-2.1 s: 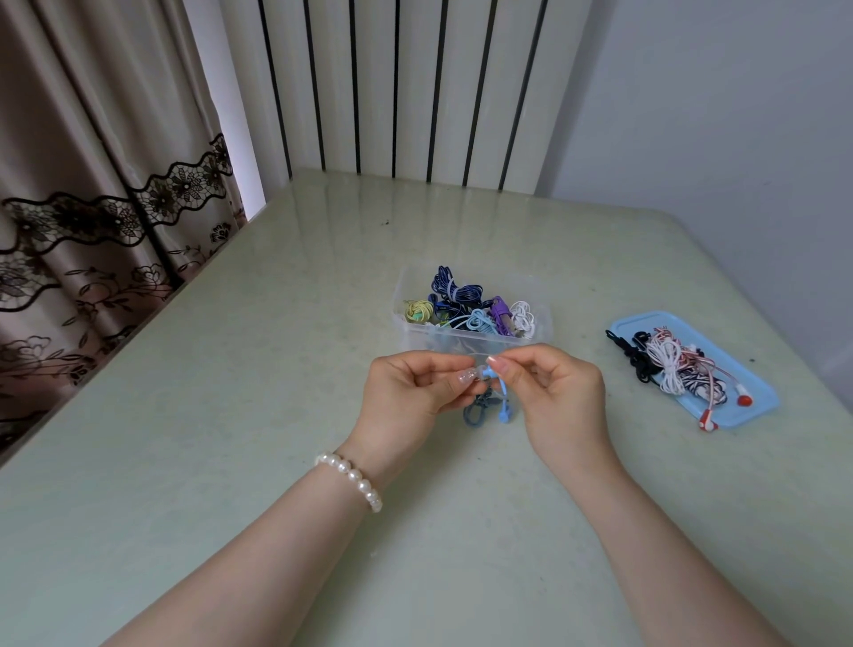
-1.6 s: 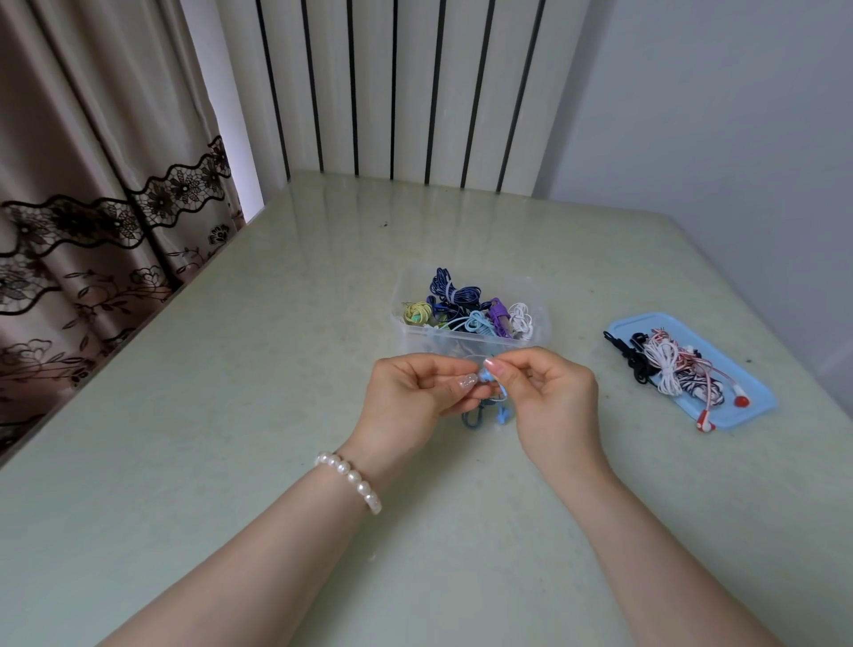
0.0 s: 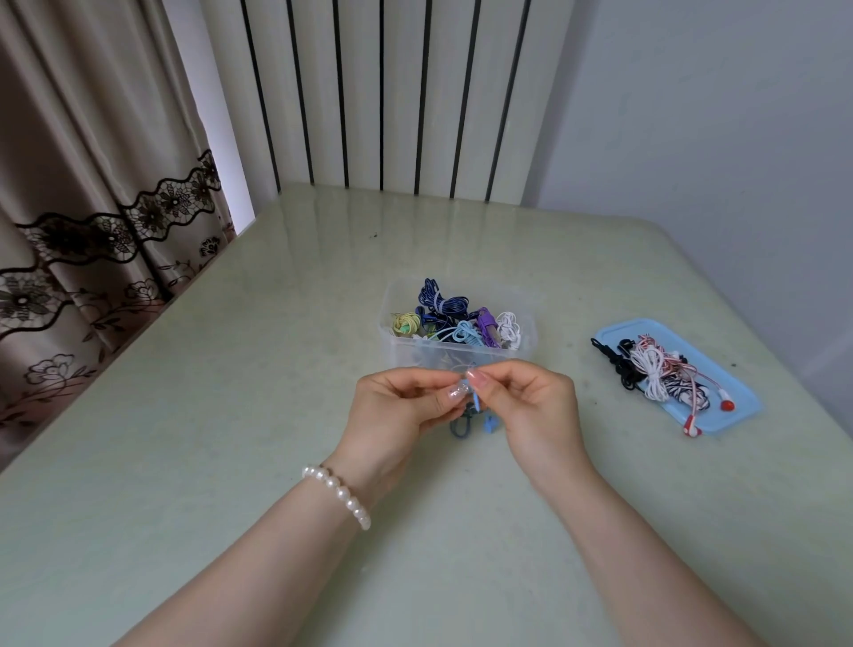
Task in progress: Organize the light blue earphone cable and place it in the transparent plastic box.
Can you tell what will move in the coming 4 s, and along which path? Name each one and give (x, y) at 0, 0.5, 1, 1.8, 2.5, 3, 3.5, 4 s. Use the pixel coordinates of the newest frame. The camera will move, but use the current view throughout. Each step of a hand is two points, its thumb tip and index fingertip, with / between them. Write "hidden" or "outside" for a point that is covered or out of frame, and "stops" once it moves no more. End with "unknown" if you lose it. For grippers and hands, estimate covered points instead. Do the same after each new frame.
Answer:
light blue earphones: (471, 412) (473, 409) (467, 408) (497, 339) (526, 299) (516, 304) (514, 288) (511, 325)
left hand: (466, 395)/(472, 384) (460, 388)/(463, 377) (456, 397)/(458, 379) (458, 333)/(460, 323) (474, 305)/(487, 298) (476, 318)/(485, 300) (473, 321)/(472, 309) (490, 320)/(495, 303)
right hand: (468, 374)/(466, 379) (493, 349)/(472, 372) (475, 412)/(482, 387) (519, 313)/(542, 305) (549, 266)/(546, 256) (546, 277)/(547, 271) (551, 268)/(550, 260) (504, 286)/(494, 304)

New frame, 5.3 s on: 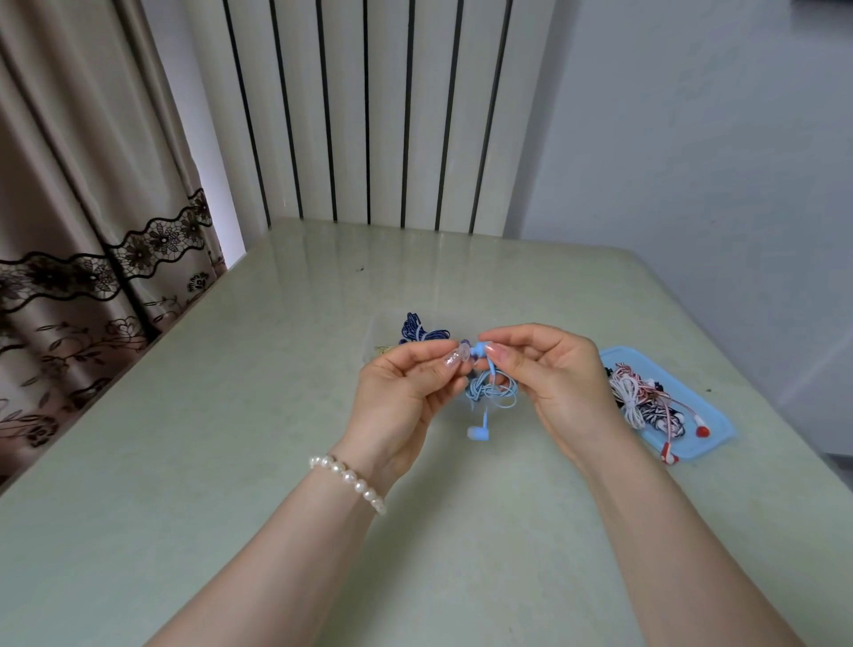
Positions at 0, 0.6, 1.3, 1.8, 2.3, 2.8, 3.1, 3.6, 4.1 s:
light blue earphones: (489, 386) (489, 395) (486, 399) (486, 401) (483, 397) (469, 399) (471, 400) (468, 404) (473, 410)
left hand: (458, 363)/(461, 347) (460, 369)/(468, 356) (455, 378)/(466, 367) (456, 384)/(468, 369) (459, 378)/(472, 360) (456, 376)/(460, 357) (454, 375)/(460, 358) (451, 378)/(457, 363) (455, 381)/(467, 370)
right hand: (484, 350)/(481, 336) (476, 361)/(475, 352) (473, 364)/(471, 361) (474, 368)/(469, 369) (478, 364)/(474, 357) (473, 366)/(467, 357) (475, 366)/(467, 357) (474, 370)/(469, 361) (478, 373)/(472, 368)

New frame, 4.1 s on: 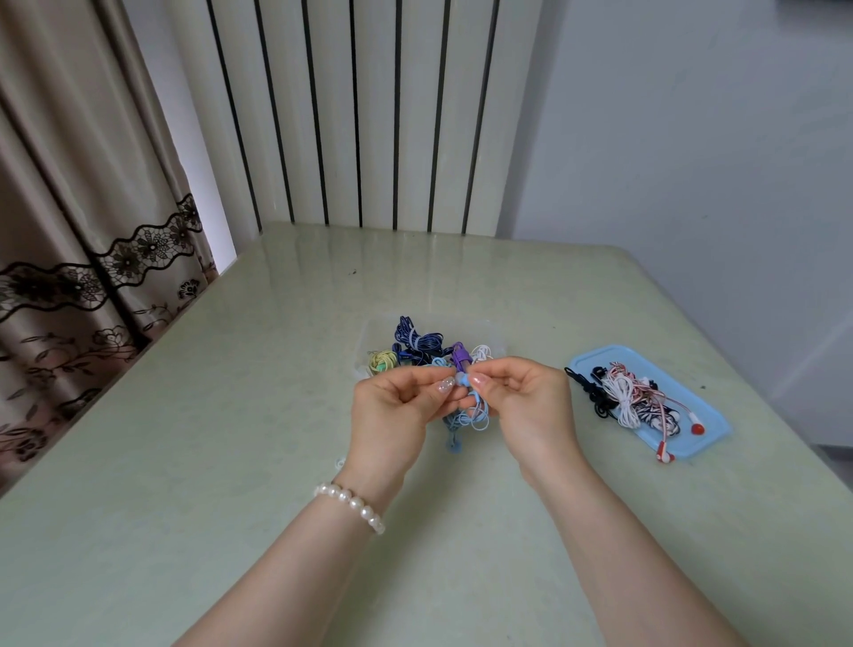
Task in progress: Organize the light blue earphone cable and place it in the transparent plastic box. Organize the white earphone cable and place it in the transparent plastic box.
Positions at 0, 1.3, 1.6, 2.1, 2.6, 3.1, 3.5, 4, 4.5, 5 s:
light blue earphones: (467, 414) (469, 412) (474, 412) (475, 410) (476, 411) (501, 308) (481, 358) stops
left hand: (448, 386)/(459, 373) (463, 383)/(467, 364) (461, 383)/(467, 374) (454, 382)/(463, 382) (455, 385)/(460, 370) (445, 392)/(456, 383) (441, 415)/(442, 407) (437, 411)/(440, 413) (437, 410)/(441, 414) (451, 415)/(456, 419)
right hand: (471, 376)/(465, 371) (466, 375)/(462, 368) (466, 377)/(461, 371) (460, 386)/(461, 368) (467, 377)/(465, 371) (495, 269)/(493, 265) (471, 333)/(477, 330) (454, 329)/(471, 318) (474, 336)/(481, 327) (513, 326)/(496, 319)

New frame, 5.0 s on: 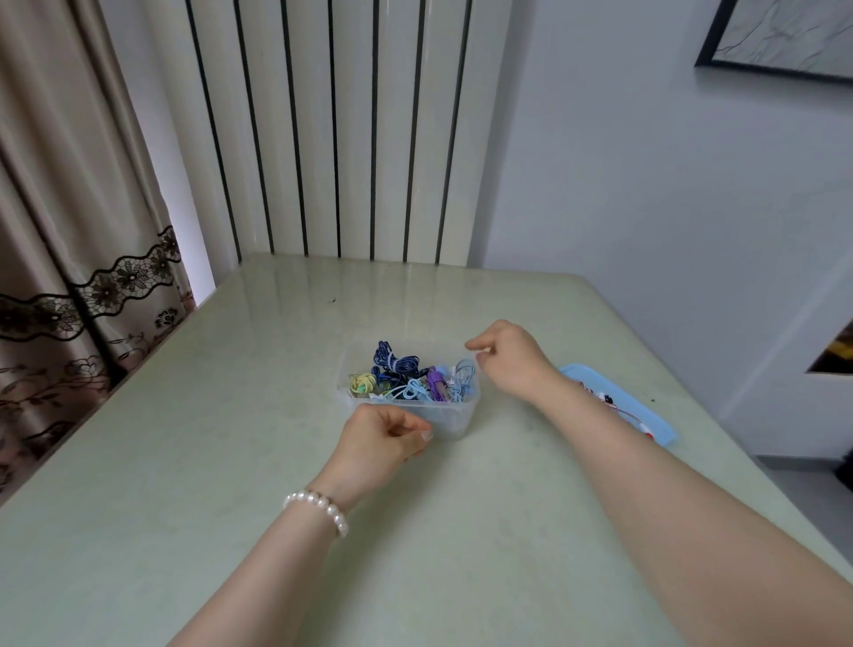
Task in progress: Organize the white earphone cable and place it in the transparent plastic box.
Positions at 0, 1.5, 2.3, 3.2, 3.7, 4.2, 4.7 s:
white earphones: hidden (454, 418) (447, 512) (444, 512) (442, 511) (428, 489) (430, 486)
translucent ear tip: hidden hidden hidden (347, 455) (349, 460) (408, 444) (407, 445)
left hand: (429, 433)/(433, 436) (415, 424)/(431, 419) (403, 488)/(406, 440) (328, 446)/(332, 445) (338, 451)/(351, 448) (405, 454)/(411, 447) (404, 451)/(413, 446)
right hand: (484, 350)/(468, 344) (460, 377)/(447, 364) (395, 472)/(391, 459) (420, 464)/(414, 455) (419, 459)/(414, 452) (426, 439)/(423, 428) (418, 445)/(415, 431)

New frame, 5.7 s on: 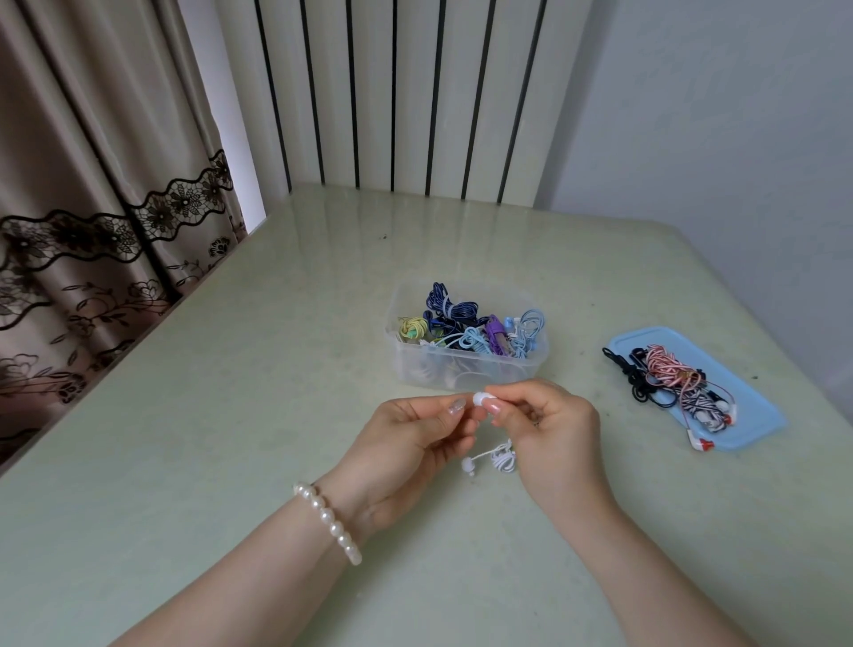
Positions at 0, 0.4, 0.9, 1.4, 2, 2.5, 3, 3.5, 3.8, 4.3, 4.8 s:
white earphones: (498, 454) (486, 455) (497, 441) (502, 466) (499, 452) (483, 462) (486, 454) (493, 453) (498, 447) (492, 451) (500, 460)
translucent ear tip: hidden hidden hidden hidden hidden hidden hidden (408, 420) (404, 409) (463, 396) (461, 401)
left hand: (466, 410)/(491, 405) (450, 413)/(461, 391) (476, 457)/(479, 439) (466, 472)/(466, 428) (488, 455)/(472, 462) (469, 462)/(462, 459) (386, 387)/(397, 391) (402, 416)/(407, 418) (402, 405)/(408, 410) (453, 412)/(463, 396) (454, 411)/(458, 398)
right hand: (485, 400)/(475, 397) (495, 387)/(490, 378) (519, 378)/(507, 363) (486, 423)/(492, 407) (492, 404)/(490, 412) (454, 472)/(444, 458) (469, 411)/(465, 407) (479, 407)/(485, 396) (489, 394)/(487, 382) (476, 405)/(477, 389) (474, 406)/(471, 396)

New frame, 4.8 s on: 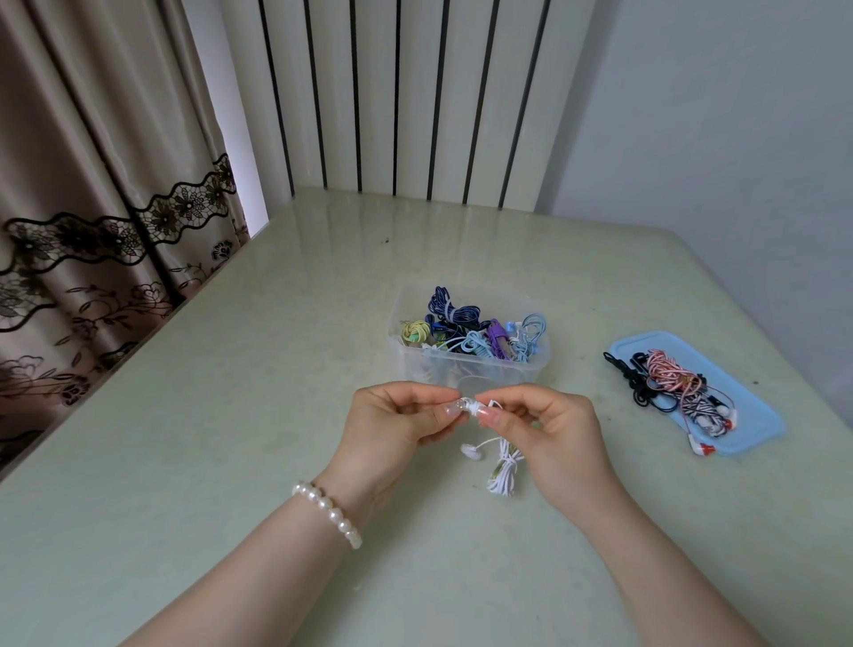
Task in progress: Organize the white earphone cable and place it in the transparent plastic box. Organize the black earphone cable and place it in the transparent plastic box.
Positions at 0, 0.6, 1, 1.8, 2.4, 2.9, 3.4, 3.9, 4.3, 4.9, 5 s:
white earphones: (503, 463) (506, 464) (504, 456) (498, 469) (454, 282) (427, 336) stops
black earphones: (637, 382) (637, 382) (637, 382) (637, 382) (637, 382) (637, 382) (632, 364) (628, 349) (653, 274) (534, 368) (535, 378)
pink earphones with red tips: (670, 374) (670, 374) (670, 374) (670, 374) (670, 374) (670, 374) (653, 376) (634, 378) (616, 381) hidden hidden
left hand: (457, 415)/(460, 401) (459, 412)/(469, 403) (467, 414)/(481, 402) (473, 413)/(479, 408) (434, 390)/(440, 396) (435, 398)/(440, 406) (445, 402)/(448, 408) (452, 394)/(456, 400) (455, 380)/(457, 388) (443, 372)/(475, 372) (446, 386)/(471, 377)
right hand: (476, 410)/(474, 400) (477, 414)/(476, 410) (487, 407)/(490, 401) (481, 412)/(477, 406) (469, 229)/(471, 223) (408, 312)/(417, 322) (546, 306)/(542, 303) (623, 350)/(635, 356) (650, 243)/(641, 261) (517, 335)/(518, 336) (507, 349)/(517, 350)

